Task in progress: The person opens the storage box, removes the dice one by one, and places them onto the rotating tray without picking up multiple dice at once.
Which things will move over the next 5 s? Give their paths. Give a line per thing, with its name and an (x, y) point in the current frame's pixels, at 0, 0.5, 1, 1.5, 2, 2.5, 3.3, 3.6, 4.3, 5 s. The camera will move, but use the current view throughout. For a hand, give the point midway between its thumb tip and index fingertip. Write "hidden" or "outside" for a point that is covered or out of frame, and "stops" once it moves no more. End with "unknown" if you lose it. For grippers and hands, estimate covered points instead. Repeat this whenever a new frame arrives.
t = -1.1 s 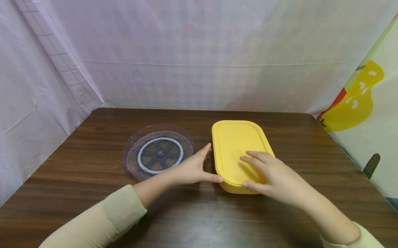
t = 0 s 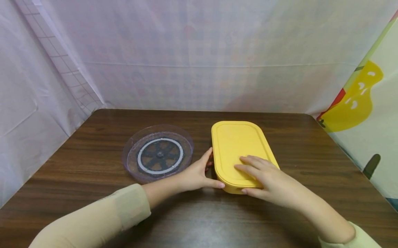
yellow plastic lid: (244, 152) (244, 152) (243, 152) (244, 150) (244, 148) (246, 144) (251, 136) (254, 135) (267, 128) (286, 122)
right hand: (243, 177) (243, 176) (244, 176) (245, 175) (246, 173) (250, 168) (262, 160) (268, 154) (289, 137) (319, 123)

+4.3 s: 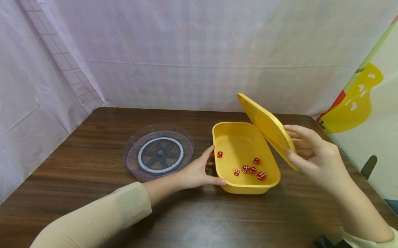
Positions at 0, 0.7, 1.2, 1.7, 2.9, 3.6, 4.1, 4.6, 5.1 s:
yellow plastic lid: (267, 129) (287, 122) (299, 121) (303, 125) (301, 141) (297, 145) (295, 147) stops
right hand: (290, 138) (319, 124) (337, 117) (345, 119) (339, 136) (328, 150) (324, 153) (323, 157) (322, 157)

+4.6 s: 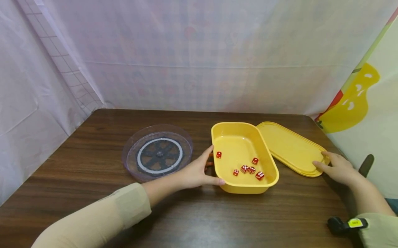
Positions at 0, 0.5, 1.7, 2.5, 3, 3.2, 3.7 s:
left hand: (225, 160) (225, 161) (222, 157) (208, 144) (186, 135) (174, 131) (145, 122)
right hand: (321, 156) (321, 156) (327, 141) (318, 133) (308, 128) (300, 127) (286, 129)

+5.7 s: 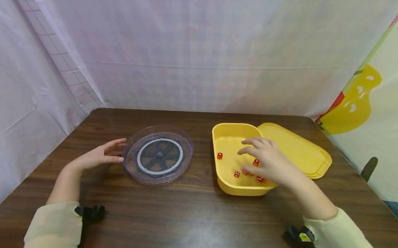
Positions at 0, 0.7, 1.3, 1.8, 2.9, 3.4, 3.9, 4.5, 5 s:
red die with white pips: (237, 174) (237, 174) (237, 174) (237, 174) (234, 160) (229, 151) (217, 150) (200, 152) (187, 154)
right hand: (244, 160) (241, 169) (241, 172) (241, 174) (238, 161) (234, 152) (223, 151) (206, 152) (193, 154)

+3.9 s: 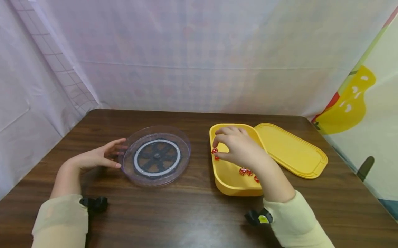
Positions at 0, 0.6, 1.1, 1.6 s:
red die with white pips: (215, 151) (197, 153) (184, 155) (177, 161)
right hand: (220, 151) (203, 153) (190, 155) (183, 160)

